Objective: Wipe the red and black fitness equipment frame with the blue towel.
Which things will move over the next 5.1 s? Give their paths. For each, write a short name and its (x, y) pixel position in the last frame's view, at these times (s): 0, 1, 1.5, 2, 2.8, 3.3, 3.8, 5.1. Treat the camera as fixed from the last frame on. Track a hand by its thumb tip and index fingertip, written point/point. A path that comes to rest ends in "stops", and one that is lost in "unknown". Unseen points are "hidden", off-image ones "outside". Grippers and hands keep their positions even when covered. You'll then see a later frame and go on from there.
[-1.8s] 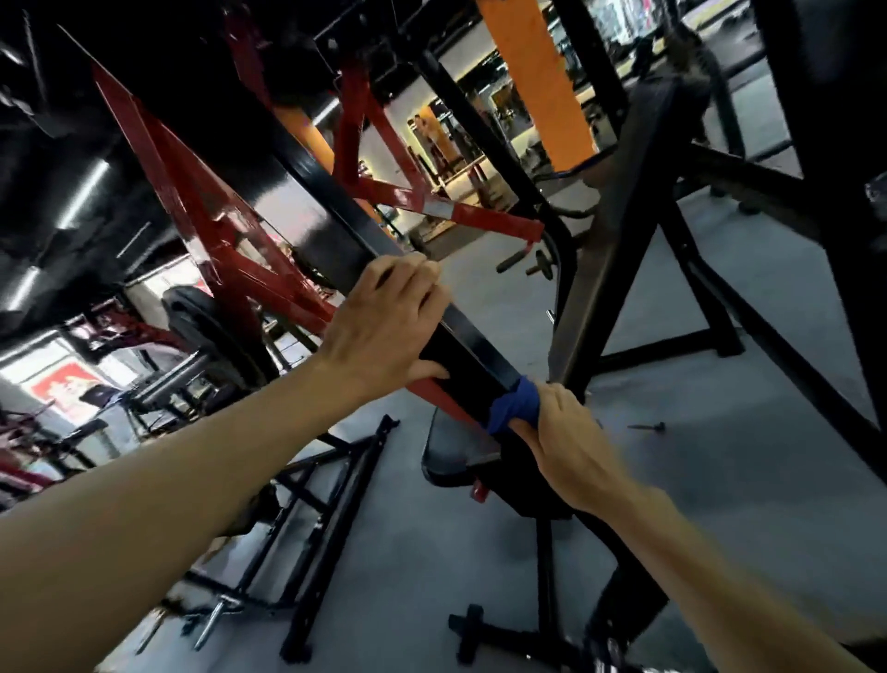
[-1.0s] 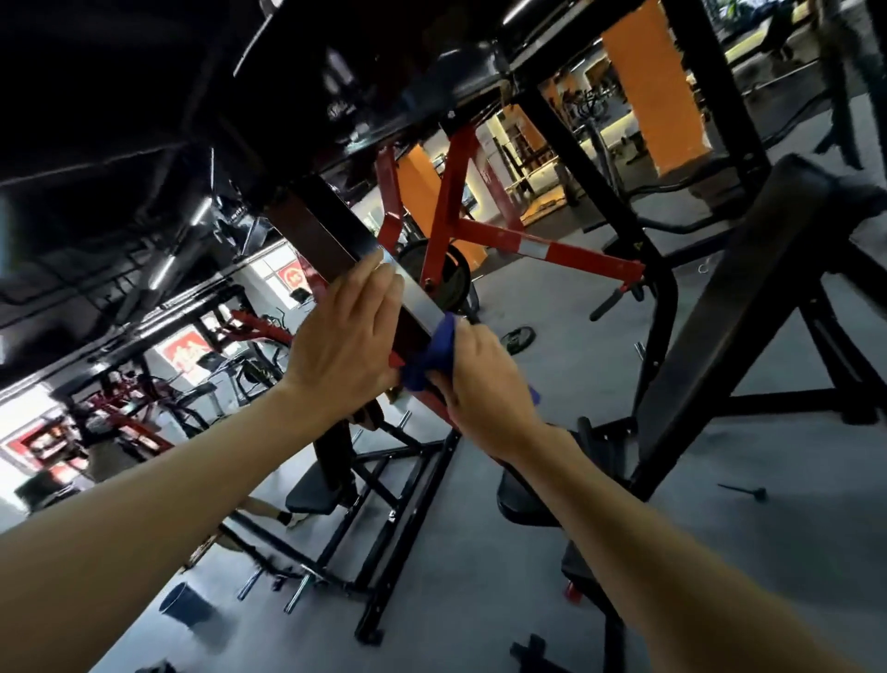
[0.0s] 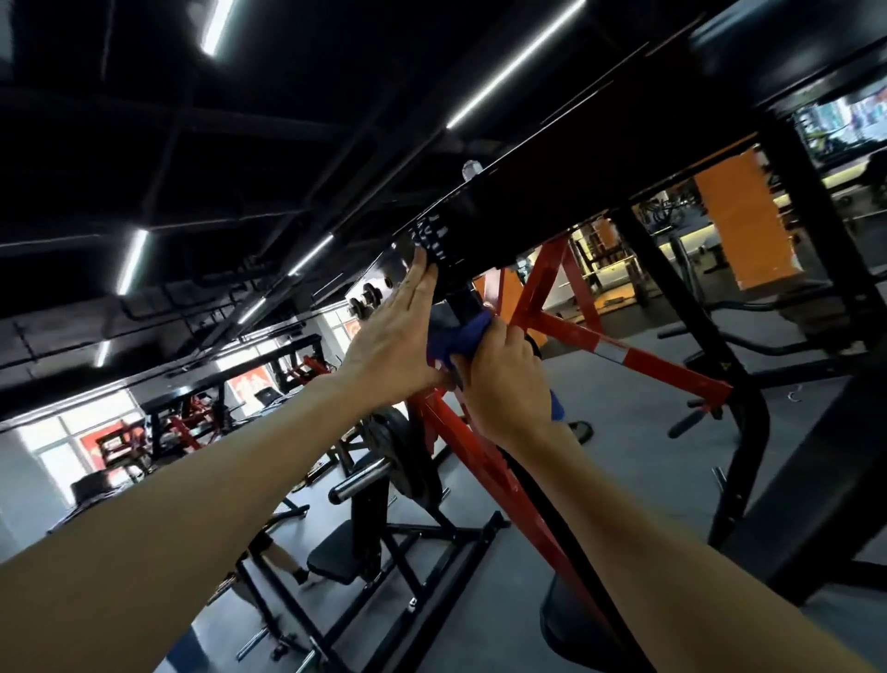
blue towel: (460, 339) (469, 196) (533, 170) (798, 7) outside outside outside outside
left hand: (463, 381)/(428, 261) (407, 277)/(384, 206) (532, 259)/(452, 187) (601, 244)/(477, 156) outside outside outside outside
right hand: (454, 349)/(488, 320) (433, 258)/(418, 201) (495, 224)/(471, 163) (780, 56)/outside outside outside outside outside

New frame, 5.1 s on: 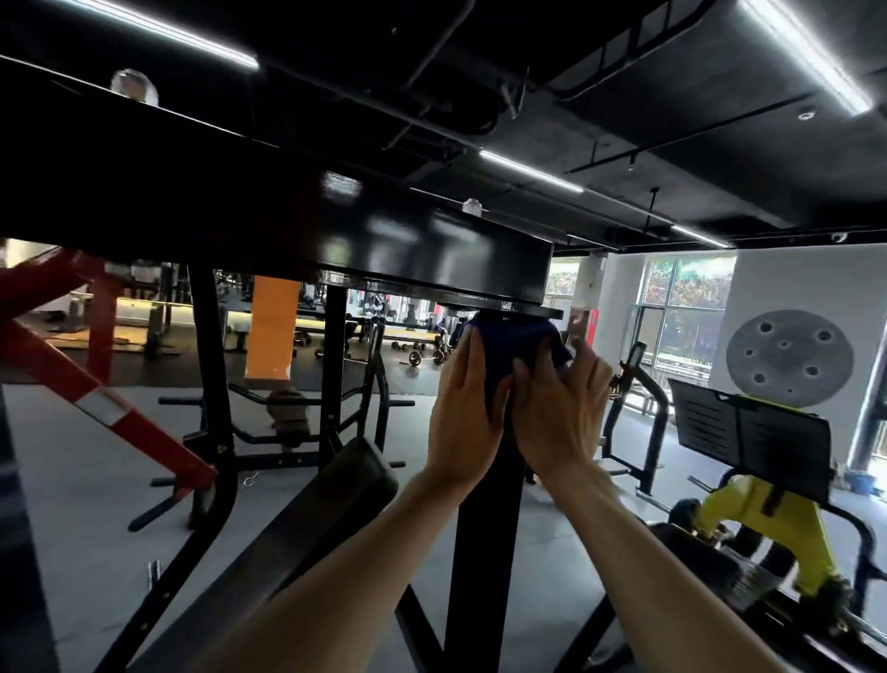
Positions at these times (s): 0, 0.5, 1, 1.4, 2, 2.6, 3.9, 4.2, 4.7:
blue towel: (510, 350) (497, 408) (500, 435) (488, 503) (480, 638) outside outside outside outside
left hand: (507, 373)/(473, 327) (507, 431)/(491, 390) (507, 469)/(472, 420) (516, 524)/(462, 502) (503, 655)/(459, 637) outside outside outside outside
right hand: (524, 359)/(546, 338) (516, 420)/(521, 421) (519, 448)/(526, 454) (507, 501)/(514, 486) (502, 634)/(493, 616) outside outside outside outside

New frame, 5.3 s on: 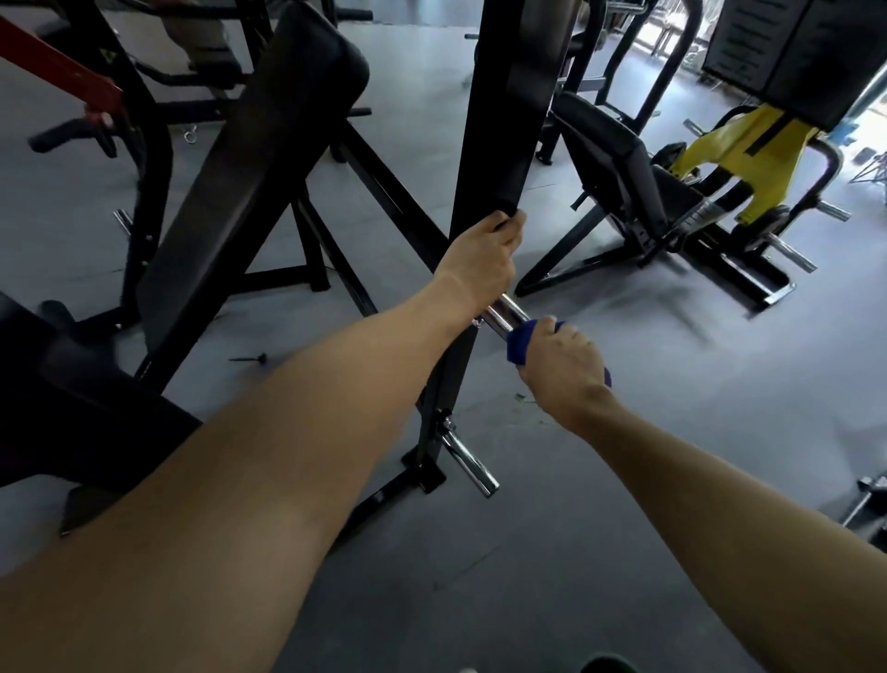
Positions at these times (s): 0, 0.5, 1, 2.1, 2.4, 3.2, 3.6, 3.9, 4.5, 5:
blue towel: (534, 344) (542, 338) (479, 414) (449, 351) (458, 336) (452, 370) (448, 399) (444, 400) (456, 446) (442, 459)
left hand: (493, 271)/(497, 249) (483, 294)/(508, 261) (495, 434)/(479, 446) (429, 344)/(426, 332) (454, 341)/(442, 320) (462, 377)/(430, 365) (452, 406)/(426, 399) (452, 405)/(427, 396) (450, 448)/(440, 441) (425, 453)/(430, 440)
right hand: (531, 366)/(555, 324) (523, 358)/(532, 302) (463, 462)/(477, 392) (469, 358)/(464, 354) (487, 332)/(481, 331) (479, 373)/(473, 374) (467, 399)/(463, 399) (465, 393)/(463, 392) (479, 431)/(477, 432) (434, 444)/(454, 429)

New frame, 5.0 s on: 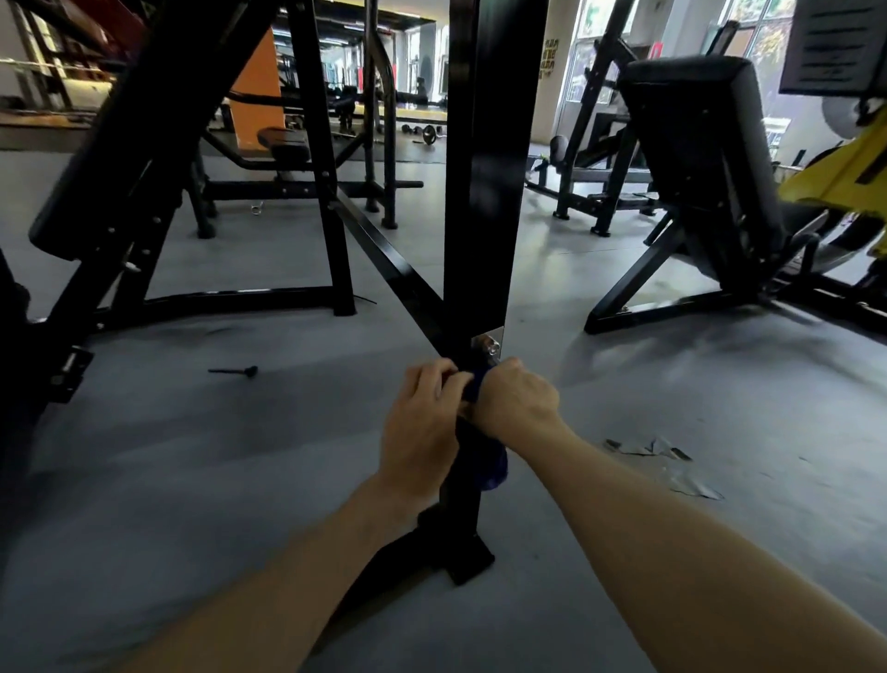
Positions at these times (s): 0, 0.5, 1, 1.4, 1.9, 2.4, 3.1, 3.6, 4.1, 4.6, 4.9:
blue towel: (482, 430) (519, 440) (511, 438) (552, 486) (486, 554) (432, 510) (466, 437) (460, 498) (460, 504) (463, 539) (442, 529)
left hand: (445, 404)/(456, 378) (476, 361)/(489, 346) (484, 357)/(494, 338) (477, 379)/(497, 339) (500, 490)/(470, 515) (415, 510)/(398, 491) (467, 449)/(445, 440) (465, 510)/(446, 511) (464, 513)/(447, 502) (441, 559)/(435, 537) (417, 572)/(429, 539)
right hand: (467, 398)/(507, 379) (552, 460)/(569, 435) (553, 445)/(565, 416) (605, 506)/(631, 470) (501, 568)/(519, 527) (474, 508)/(470, 489) (495, 447)/(493, 433) (483, 511)/(475, 493) (480, 514)/(479, 499) (500, 549)/(502, 542) (452, 559)/(465, 546)

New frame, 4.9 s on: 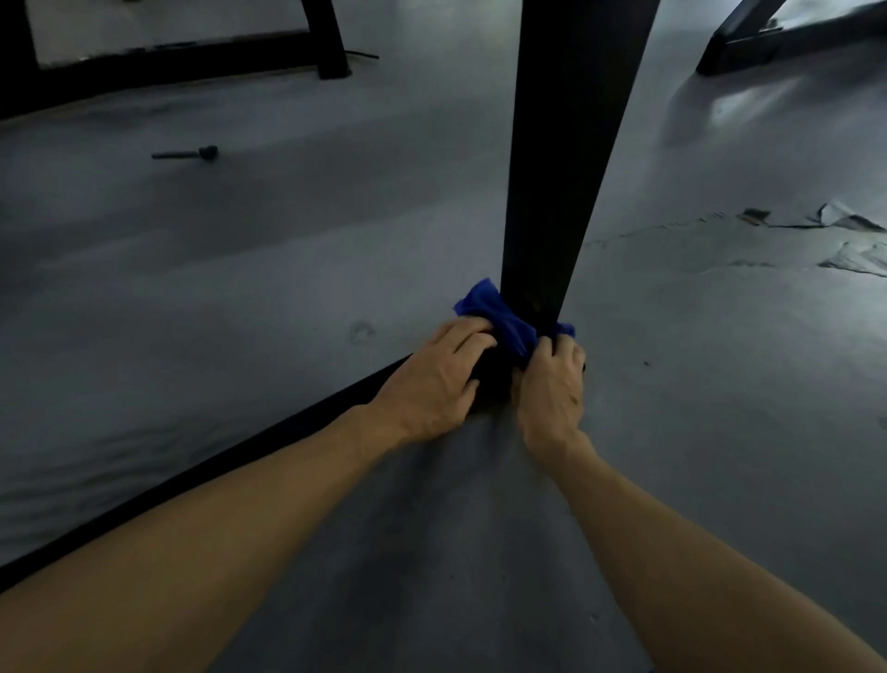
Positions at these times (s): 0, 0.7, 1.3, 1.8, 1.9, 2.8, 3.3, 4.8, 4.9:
blue towel: (506, 326) (483, 418) (461, 375) (478, 369) (470, 369) (243, 489) (268, 496) outside outside
left hand: (471, 384)/(486, 338) (439, 390)/(470, 341) (363, 425)/(363, 380) (358, 444)/(351, 371) (328, 468)/(307, 383) (144, 622)/(113, 498) (83, 659)/outside outside outside
right hand: (520, 368)/(540, 350) (524, 396)/(514, 389) (446, 385)/(452, 302) (483, 356)/(462, 334) (479, 365)/(455, 340) (222, 497)/(212, 463) (224, 533)/(221, 466) outside outside

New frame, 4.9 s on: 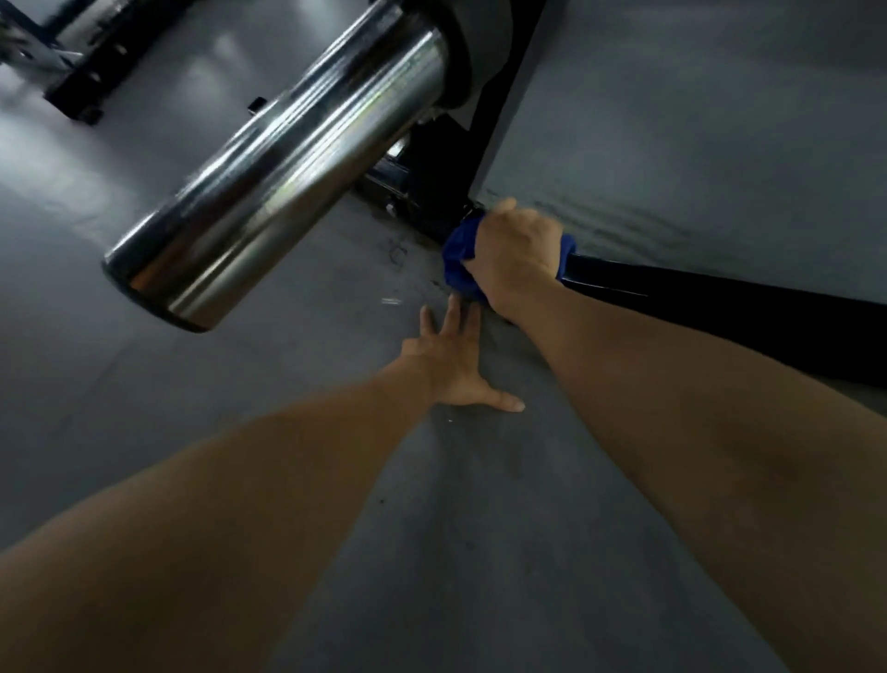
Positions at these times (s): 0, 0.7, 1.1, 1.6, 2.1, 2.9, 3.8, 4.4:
blue towel: (485, 254) (734, 336) outside hidden hidden hidden hidden hidden
left hand: (521, 410)/(475, 303) (615, 371)/(574, 347) (831, 365)/(797, 360) unknown
right hand: (473, 249)/(503, 229) (727, 350)/(750, 286) outside unknown

